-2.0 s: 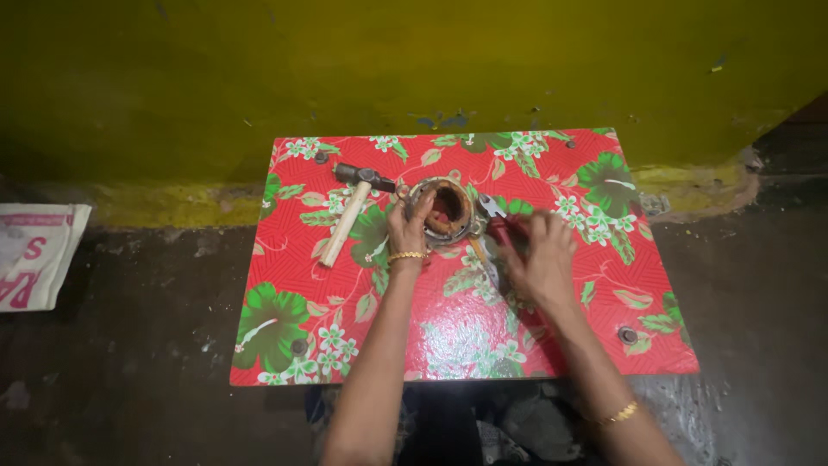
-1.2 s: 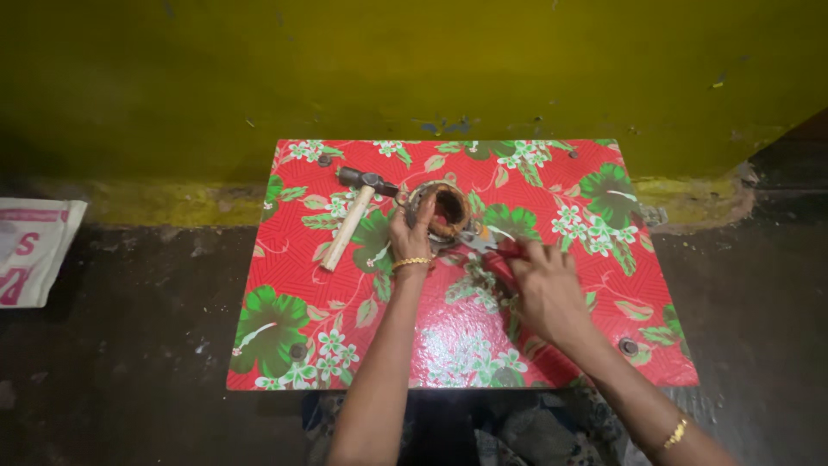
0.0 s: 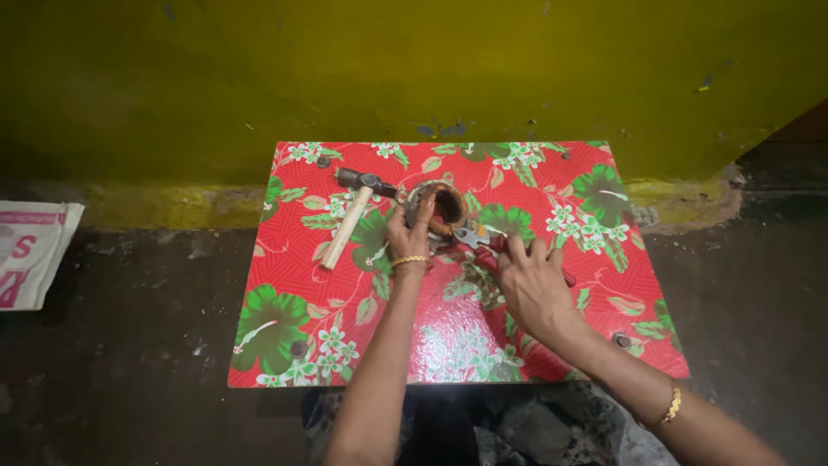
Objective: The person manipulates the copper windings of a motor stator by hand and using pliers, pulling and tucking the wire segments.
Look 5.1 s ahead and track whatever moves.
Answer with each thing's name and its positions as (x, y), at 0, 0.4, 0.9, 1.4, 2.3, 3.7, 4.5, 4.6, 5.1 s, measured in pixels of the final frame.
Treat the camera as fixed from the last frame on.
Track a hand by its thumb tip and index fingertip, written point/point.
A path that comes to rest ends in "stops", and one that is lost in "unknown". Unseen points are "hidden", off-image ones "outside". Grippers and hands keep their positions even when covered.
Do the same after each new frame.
red-handled pliers: (497, 249) (496, 248) (505, 244) (510, 228) stops
left hand: (429, 202)/(423, 198) (430, 202)/(425, 205) (425, 201)/(419, 198) (421, 202)/(400, 196) (422, 203)/(402, 188) (433, 209)/(425, 207) (436, 222)/(445, 218) (440, 224)/(444, 220) (445, 220)/(448, 206)
right hand: (516, 284)/(514, 263) (521, 271)/(516, 252) (509, 272)/(512, 242) (452, 237)/(457, 219) (449, 231)/(451, 224) (456, 225)/(463, 218) (454, 227)/(463, 220) stops

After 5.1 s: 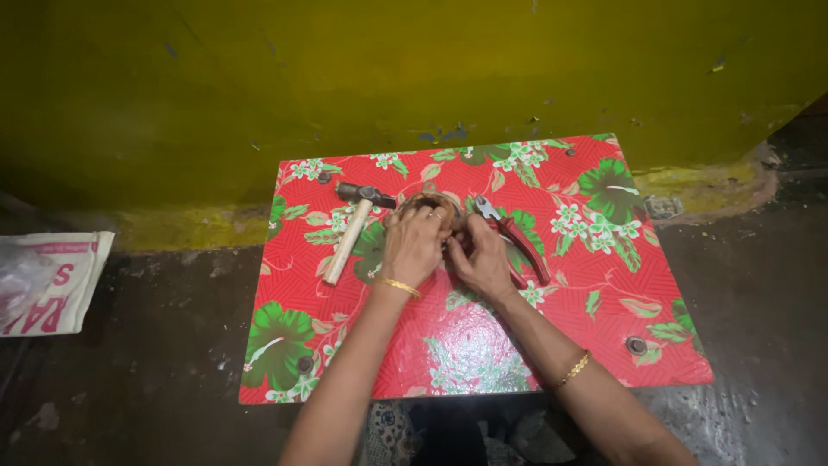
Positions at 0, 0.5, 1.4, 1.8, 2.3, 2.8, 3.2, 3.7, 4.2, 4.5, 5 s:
left hand: (441, 230)/(443, 216) (446, 229)/(437, 219) (443, 213)/(432, 217) (440, 243)/(439, 225) (445, 243)/(438, 221) (448, 249)/(438, 209) (451, 254)/(419, 205) (451, 250)/(422, 204) stops
right hand: (450, 240)/(458, 229) (451, 238)/(459, 225) (450, 237)/(457, 224) (447, 240)/(452, 227) (449, 238)/(452, 230) (451, 227)/(455, 222) (447, 223)/(454, 217) (449, 238)/(456, 227) stops

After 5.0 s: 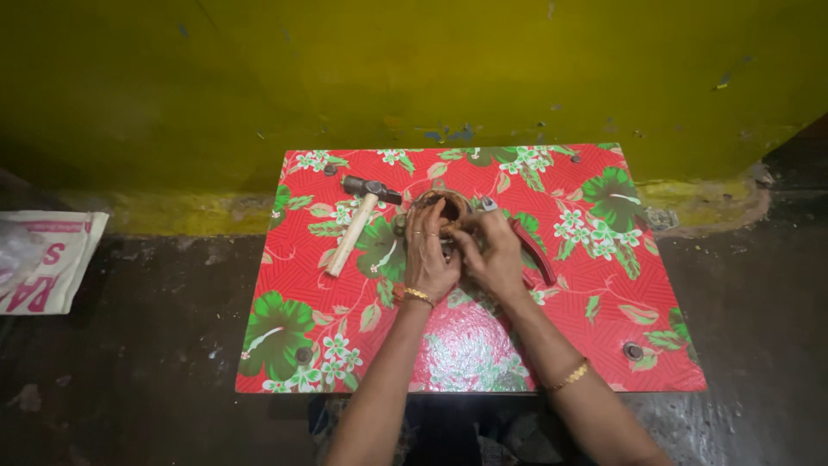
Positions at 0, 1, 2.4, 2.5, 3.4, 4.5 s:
left hand: (459, 244)/(439, 200) (462, 233)/(459, 217) (451, 234)/(454, 216) (452, 227)/(452, 217) (448, 232)/(455, 225) (447, 239)/(461, 209)

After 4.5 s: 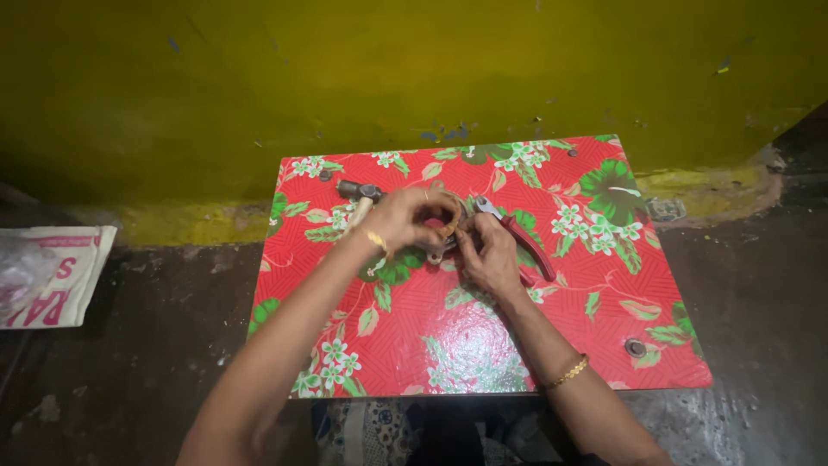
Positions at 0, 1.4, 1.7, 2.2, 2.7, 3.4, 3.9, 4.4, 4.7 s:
left hand: (436, 242)/(449, 212) (433, 205)/(422, 202) (430, 206)/(422, 202) (429, 205)/(421, 201) (427, 205)/(419, 202) (428, 205)/(416, 200) (436, 211)/(416, 207) stops
right hand: (459, 232)/(467, 227) (455, 223)/(453, 218) (453, 222)/(450, 218) (463, 222)/(464, 210) (461, 243)/(456, 236) (456, 240)/(463, 242) (463, 233)/(473, 233) stops

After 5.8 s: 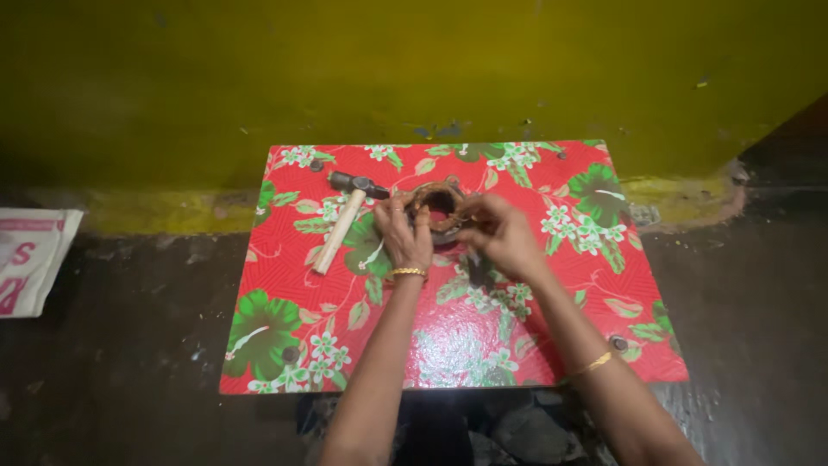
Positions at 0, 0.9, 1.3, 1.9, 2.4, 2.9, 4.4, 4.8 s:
left hand: (425, 210)/(409, 200) (431, 209)/(422, 198) (386, 206)/(396, 192) (372, 199)/(386, 204) (376, 197)/(380, 199) (420, 147)/(412, 147) (457, 224)/(454, 217) (453, 220)/(448, 219)
right hand: (470, 230)/(471, 212) (476, 206)/(476, 206) (463, 227)/(471, 226) (424, 268)/(432, 262) (413, 254)/(421, 249) (392, 323)/(380, 328) (468, 238)/(476, 230) (468, 232)/(476, 227)

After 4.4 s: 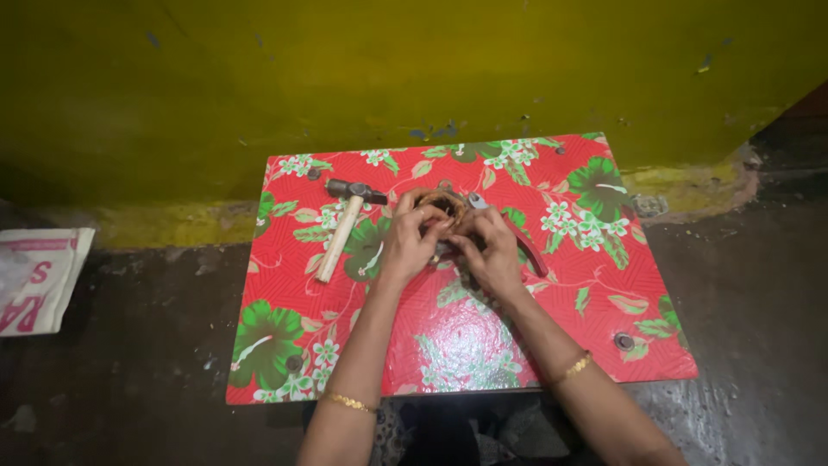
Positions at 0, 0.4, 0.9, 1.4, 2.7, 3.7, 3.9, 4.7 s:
left hand: (444, 225)/(441, 218) (441, 221)/(437, 220) (444, 228)/(444, 219) (444, 229)/(442, 222) (450, 218)/(447, 210) (456, 224)/(454, 211) (438, 195)/(443, 193) (429, 174)/(425, 166)
right hand: (455, 239)/(463, 231) (455, 232)/(462, 227) (455, 229)/(463, 223) (452, 235)/(466, 224) (464, 218)/(465, 209) (464, 190)/(465, 194) (474, 173)/(474, 174) (453, 237)/(465, 233)

